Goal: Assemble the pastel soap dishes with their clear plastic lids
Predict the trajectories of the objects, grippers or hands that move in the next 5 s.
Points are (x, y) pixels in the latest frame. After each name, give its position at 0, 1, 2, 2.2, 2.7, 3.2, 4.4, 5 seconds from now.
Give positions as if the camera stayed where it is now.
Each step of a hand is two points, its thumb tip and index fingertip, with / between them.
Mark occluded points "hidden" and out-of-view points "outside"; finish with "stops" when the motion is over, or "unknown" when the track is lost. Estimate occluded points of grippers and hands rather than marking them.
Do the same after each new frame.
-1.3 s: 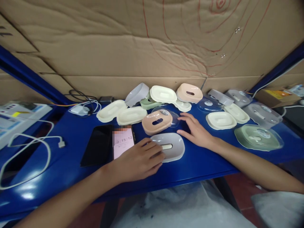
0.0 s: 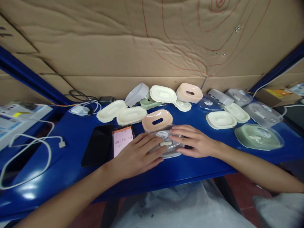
grey soap dish with cream base: (166, 146) (165, 146) (165, 146) (166, 149) (171, 145) (232, 104) (244, 92) (245, 92)
clear plastic lid: (164, 139) (164, 140) (165, 141) (166, 144) (171, 141) (232, 99) (244, 88) (246, 89)
peach slotted soap dish: (157, 122) (157, 122) (157, 122) (157, 122) (157, 122) (157, 122) (157, 122) (164, 132)
left hand: (162, 156)/(166, 149) (161, 156)/(167, 153) (160, 158)/(169, 145) (160, 162)/(169, 147) (162, 159)/(170, 148) (159, 154)/(169, 147) (158, 148)/(165, 142) (157, 148)/(165, 139)
right hand: (178, 152)/(169, 138) (176, 157)/(165, 142) (178, 157)/(166, 140) (179, 164)/(168, 136) (179, 158)/(167, 138) (232, 115)/(235, 93) (242, 90)/(256, 76) (178, 138)/(168, 126)

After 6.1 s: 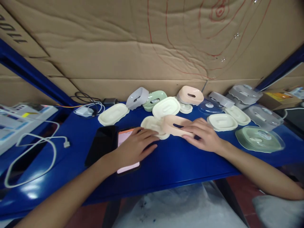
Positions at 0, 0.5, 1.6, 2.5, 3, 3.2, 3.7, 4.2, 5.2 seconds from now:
peach slotted soap dish: (179, 127) (170, 133) (165, 140) (167, 144) (167, 144) (167, 144) (166, 145) (166, 144) (165, 141)
cream oval tray: (155, 127) (161, 143) (163, 147) (168, 153) (168, 153) (168, 153) (167, 154) (168, 153) hidden
cream oval tray: (184, 107) (184, 107) (184, 107) (179, 108) (183, 121) stops
clear plastic lid: hidden hidden hidden hidden (188, 106) (190, 105) (190, 105) (193, 98) (168, 135)
left hand: (155, 145)/(161, 141) (158, 152)/(164, 133) (160, 160)/(169, 143) (162, 165)/(173, 148) (163, 164)/(173, 148) (163, 164)/(173, 147) (163, 164)/(172, 148) (162, 164)/(171, 149) (159, 149)/(171, 140)
right hand: (185, 138)/(179, 131) (179, 145)/(174, 139) (175, 154)/(167, 149) (183, 122)/(181, 115) (192, 116)/(186, 109) (195, 116)/(188, 109) (199, 116)/(193, 110) (196, 114)/(195, 100) (183, 148)/(178, 145)

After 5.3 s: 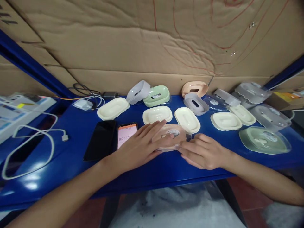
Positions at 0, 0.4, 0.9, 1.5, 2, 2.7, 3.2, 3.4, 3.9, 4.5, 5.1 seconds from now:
peach slotted soap dish: (168, 139) (167, 137) (167, 141) (167, 140) (167, 138) (170, 142) (212, 120) (272, 105) (279, 113) stops
cream oval tray: (187, 120) (187, 120) (187, 120) (187, 120) (187, 120) (187, 120) (187, 120) (187, 120) (187, 120) (187, 120) (174, 136)
clear plastic lid: (171, 135) (168, 133) (168, 136) (168, 136) (167, 135) (170, 138) (214, 116) (275, 101) (281, 110) stops
left hand: (159, 146)/(174, 135) (161, 146)/(168, 130) (160, 148)/(165, 132) (160, 152)/(170, 133) (160, 149)/(170, 134) (159, 152)/(169, 138) (161, 150)/(170, 138) (162, 151)/(171, 141) (161, 153)/(166, 147) (162, 153)/(165, 148) (161, 149)/(167, 142)
right hand: (184, 154)/(180, 151) (180, 146)/(171, 136) (182, 147)/(173, 136) (180, 150)/(170, 136) (179, 150)/(169, 134) (179, 155)/(170, 134) (215, 133)/(221, 112) (263, 115)/(289, 97) (268, 118)/(292, 107) (219, 129)/(215, 119) (192, 129)/(185, 120)

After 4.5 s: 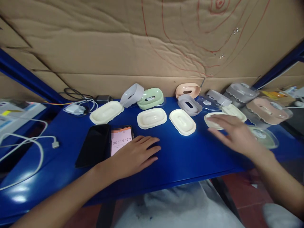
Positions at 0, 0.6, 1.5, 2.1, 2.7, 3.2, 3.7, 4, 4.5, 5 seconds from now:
cream oval tray: (182, 122) (168, 138) (165, 143) (165, 143) (165, 148) stops
grey slotted soap dish: (190, 105) (190, 105) (181, 117) (175, 120) (164, 140) stops
left hand: (157, 156)/(160, 150) (155, 151)/(162, 144) (155, 156)/(151, 151) (155, 154)/(152, 150) (155, 153)/(158, 146) (153, 149)/(155, 142) (140, 127)/(142, 121) (133, 119)/(131, 106) (133, 115)/(133, 109) (135, 116)/(132, 102)
right hand: (212, 129)/(207, 119) (186, 130)/(179, 121) (195, 111)/(191, 108) (181, 132)/(178, 123) (177, 155)/(170, 143) (177, 152)/(168, 144) (178, 151)/(169, 142) stops

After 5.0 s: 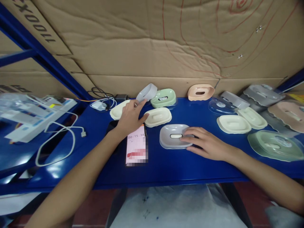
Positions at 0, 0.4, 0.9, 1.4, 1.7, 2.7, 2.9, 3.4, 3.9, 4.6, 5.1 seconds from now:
grey slotted soap dish: (176, 136) (176, 136) (176, 136) (176, 136) (176, 136) (173, 138) (173, 138) (177, 142) (186, 130) (180, 136) (183, 134)
green slotted soap dish: (163, 98) (163, 98) (163, 98) (164, 99) (194, 110) stops
clear plastic lid: (143, 102) (143, 103) (144, 102) (149, 99) (150, 99) (173, 135) (174, 134) (177, 138) (186, 127) (181, 133) (183, 130)
left hand: (148, 114)/(146, 101) (150, 115)/(150, 111) (151, 118)/(151, 110) (153, 120)/(153, 104) (151, 122)/(151, 101) (168, 150)/(170, 143) (167, 149)/(170, 141) (166, 151)/(173, 145) (165, 145)/(176, 135) (161, 140)/(169, 127) (141, 113)/(136, 103)
right hand: (188, 149)/(180, 140) (188, 149)/(180, 141) (188, 149)/(180, 140) (188, 149)/(180, 140) (188, 149)/(180, 140) (190, 143)/(180, 138) (191, 142)/(179, 138) (188, 153)/(180, 133) (195, 144)/(191, 125) (191, 148)/(183, 130) (190, 147)/(184, 126)

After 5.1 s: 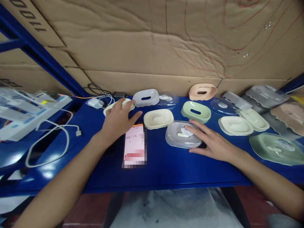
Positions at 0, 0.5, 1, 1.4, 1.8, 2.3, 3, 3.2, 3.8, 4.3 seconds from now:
cream oval tray: (159, 118) (160, 124) (169, 132) (179, 143) (177, 144) (180, 137) (173, 143) (171, 143) (172, 142) hidden
cream oval tray: (119, 108) (141, 111) (150, 115) (158, 122) (156, 118) (149, 113) stops
grey slotted soap dish: (184, 136) (181, 117) (131, 101) stops
grey slotted soap dish: (146, 98) (146, 98) (146, 98) (146, 98) (146, 98) (168, 96) (172, 129) (171, 132) (172, 133) (173, 130)
clear plastic lid: (185, 132) (182, 112) (131, 98) stops
left hand: (140, 113)/(135, 101) (153, 125)/(157, 114) (158, 137)/(161, 126) (163, 146)/(168, 134) (160, 137)/(163, 126) (165, 148)/(171, 135) (167, 152)/(169, 138) (165, 151)/(171, 141) (163, 145)/(173, 141) (162, 145)/(174, 140)
right hand: (191, 149)/(185, 127) (186, 133)/(189, 104) (138, 108)/(129, 92) (147, 105)/(139, 94) (177, 135)/(173, 134) (176, 103)/(171, 96) (182, 142)/(177, 138) (180, 145)/(176, 140) (180, 147)/(173, 139) (183, 138)/(174, 133)

